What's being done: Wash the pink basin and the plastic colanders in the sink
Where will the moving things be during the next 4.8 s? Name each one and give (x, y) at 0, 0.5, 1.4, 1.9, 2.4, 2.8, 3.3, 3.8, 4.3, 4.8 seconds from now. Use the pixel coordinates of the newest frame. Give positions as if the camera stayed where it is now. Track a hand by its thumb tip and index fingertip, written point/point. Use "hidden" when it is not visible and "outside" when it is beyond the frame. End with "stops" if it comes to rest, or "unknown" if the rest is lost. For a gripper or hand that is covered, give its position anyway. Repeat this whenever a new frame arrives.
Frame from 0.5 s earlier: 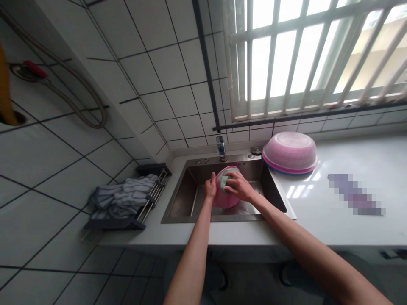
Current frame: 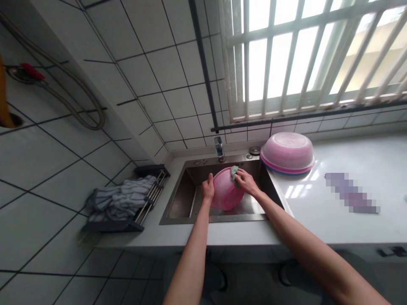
small light pink plastic basin: (227, 189) (226, 187) (225, 193) (224, 182) (216, 167) (213, 165) (175, 156) (187, 152) (183, 156) (183, 159)
green cleaning cloth: (235, 175) (236, 173) (220, 177) (242, 169) (237, 185) (236, 195) (244, 177) (243, 177) (242, 178) (253, 163)
left hand: (212, 172)/(215, 187) (205, 172)/(211, 185) (208, 174)/(214, 186) (202, 175)/(204, 185) (195, 175)/(204, 174) (180, 174)/(193, 166) (141, 170)/(156, 160) (179, 153)/(174, 164) (195, 167)/(191, 168) (206, 179)/(206, 177)
right hand: (234, 177)/(231, 176) (236, 173)/(234, 172) (224, 183)/(220, 179) (242, 168)/(239, 168) (231, 176)/(231, 179) (229, 183)/(228, 186) (242, 171)/(243, 174) unknown

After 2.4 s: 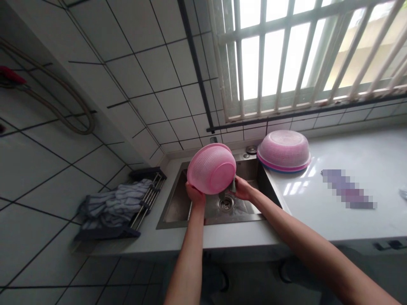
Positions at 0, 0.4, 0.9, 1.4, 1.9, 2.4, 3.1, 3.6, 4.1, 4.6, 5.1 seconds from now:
small light pink plastic basin: (212, 169) (208, 167) (169, 159) (182, 154) (178, 159) stops
green cleaning cloth: (233, 186) (233, 196) (241, 177) (240, 178) (238, 178) (249, 163) (279, 158) (301, 131) (247, 170) (240, 174) (242, 171)
translucent white plastic colander: (284, 147) (284, 147) (284, 147) (284, 147) (284, 147) (284, 147) (282, 146) (279, 107) (232, 182) (223, 191) (222, 186)
left hand: (190, 177)/(200, 176) (174, 178)/(188, 168) (133, 176)/(149, 164) (173, 156)/(169, 168) (191, 169)/(187, 170) (202, 181)/(202, 179) (201, 186)/(203, 186) (200, 185)/(202, 187) (200, 185)/(201, 187) (201, 159)/(203, 151) (212, 139)/(216, 137)
right hand: (228, 177)/(228, 179) (225, 184)/(225, 187) (238, 171)/(239, 174) unknown

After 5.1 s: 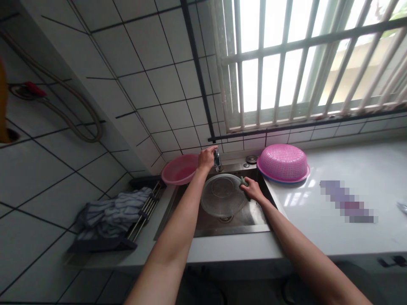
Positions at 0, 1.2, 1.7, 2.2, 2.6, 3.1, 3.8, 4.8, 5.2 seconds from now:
green cleaning cloth: (244, 181) (233, 184) (238, 183) (236, 183) (230, 185) (234, 185) (235, 184) (237, 182) (246, 177)
left hand: (215, 149)/(218, 147) (214, 194)/(210, 181) (210, 194)/(210, 184) (211, 192)/(213, 184) (215, 195)/(215, 184) (211, 197)/(215, 185) (212, 171)/(210, 157) (225, 194)/(221, 180) (219, 189)/(216, 181)
right hand: (242, 186)/(245, 187) (236, 189)/(234, 186) (240, 187)/(238, 184) (238, 188)/(236, 184) (235, 189)/(233, 187) (237, 189)/(235, 185) (237, 188)/(236, 186) (239, 185)/(236, 182) (247, 175)/(247, 175)

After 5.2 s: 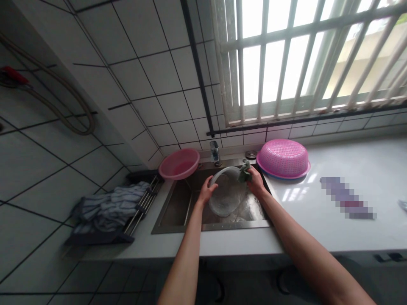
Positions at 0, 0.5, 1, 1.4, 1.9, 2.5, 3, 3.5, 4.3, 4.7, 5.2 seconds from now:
green cleaning cloth: (244, 172) (249, 180) (245, 180) (244, 177) (243, 176) (239, 178) (238, 178) (231, 183) (218, 193) (225, 179) (229, 174)
translucent white plastic colander: (227, 191) (223, 186) (223, 185) (223, 187) (223, 186) (224, 187) (227, 187) (234, 190) (235, 189) (241, 189) (241, 188)
left hand: (217, 184)/(214, 176) (216, 185)/(209, 174) (216, 186)/(209, 174) (217, 186)/(210, 174) (217, 186)/(210, 174) (217, 187)/(211, 175) (216, 182)/(209, 173) (217, 181)/(218, 175) (221, 176)/(223, 178) (223, 176)/(226, 173) (223, 177)/(226, 173)
right hand: (246, 170)/(246, 170) (243, 170)/(247, 176) (241, 172)/(245, 176) (245, 168)/(246, 172) (242, 168)/(246, 176) (237, 173)/(238, 180) (241, 171)/(238, 172) unknown

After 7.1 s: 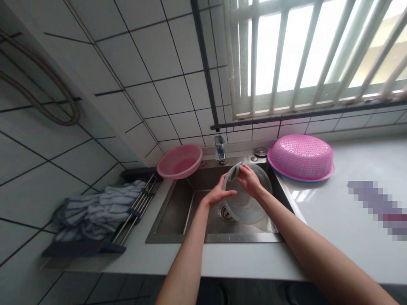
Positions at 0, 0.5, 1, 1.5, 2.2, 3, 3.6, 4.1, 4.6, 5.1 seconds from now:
green cleaning cloth: (234, 173) (234, 174) (224, 193) (225, 193) (233, 177) (227, 186) (227, 187) (227, 185) (234, 176) (229, 180)
left hand: (238, 193)/(233, 172) (239, 195)/(233, 173) (228, 177)/(230, 174) stops
right hand: (237, 169)/(239, 170) (236, 169)/(237, 170) (224, 185)/(224, 186) (222, 189)/(222, 190) (235, 171)/(236, 174) (229, 180)/(228, 182) (228, 184)/(231, 186) (230, 180)/(231, 181) (235, 170)/(236, 173) (232, 174)/(232, 176)

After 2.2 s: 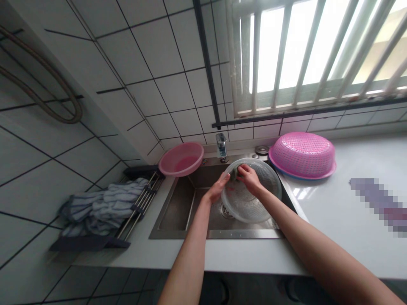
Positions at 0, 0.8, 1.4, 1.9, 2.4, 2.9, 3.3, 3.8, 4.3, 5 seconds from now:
green cleaning cloth: (234, 175) (229, 183) (229, 185) (228, 183) (235, 174) (231, 178) (226, 186) (223, 195) (226, 185) (231, 177)
translucent white plastic colander: (251, 190) (253, 188) (253, 189) (245, 188) (253, 189) (251, 190) (248, 195) (249, 199) (251, 190) (253, 188)
right hand: (236, 169)/(237, 172) (230, 178)/(230, 180) (230, 181)/(233, 183) (232, 178)/(232, 179) (237, 168)/(238, 171) (233, 171)/(234, 174) (227, 181)/(228, 183) (223, 192)/(224, 194) (227, 180)/(228, 181) (232, 172)/(233, 173)

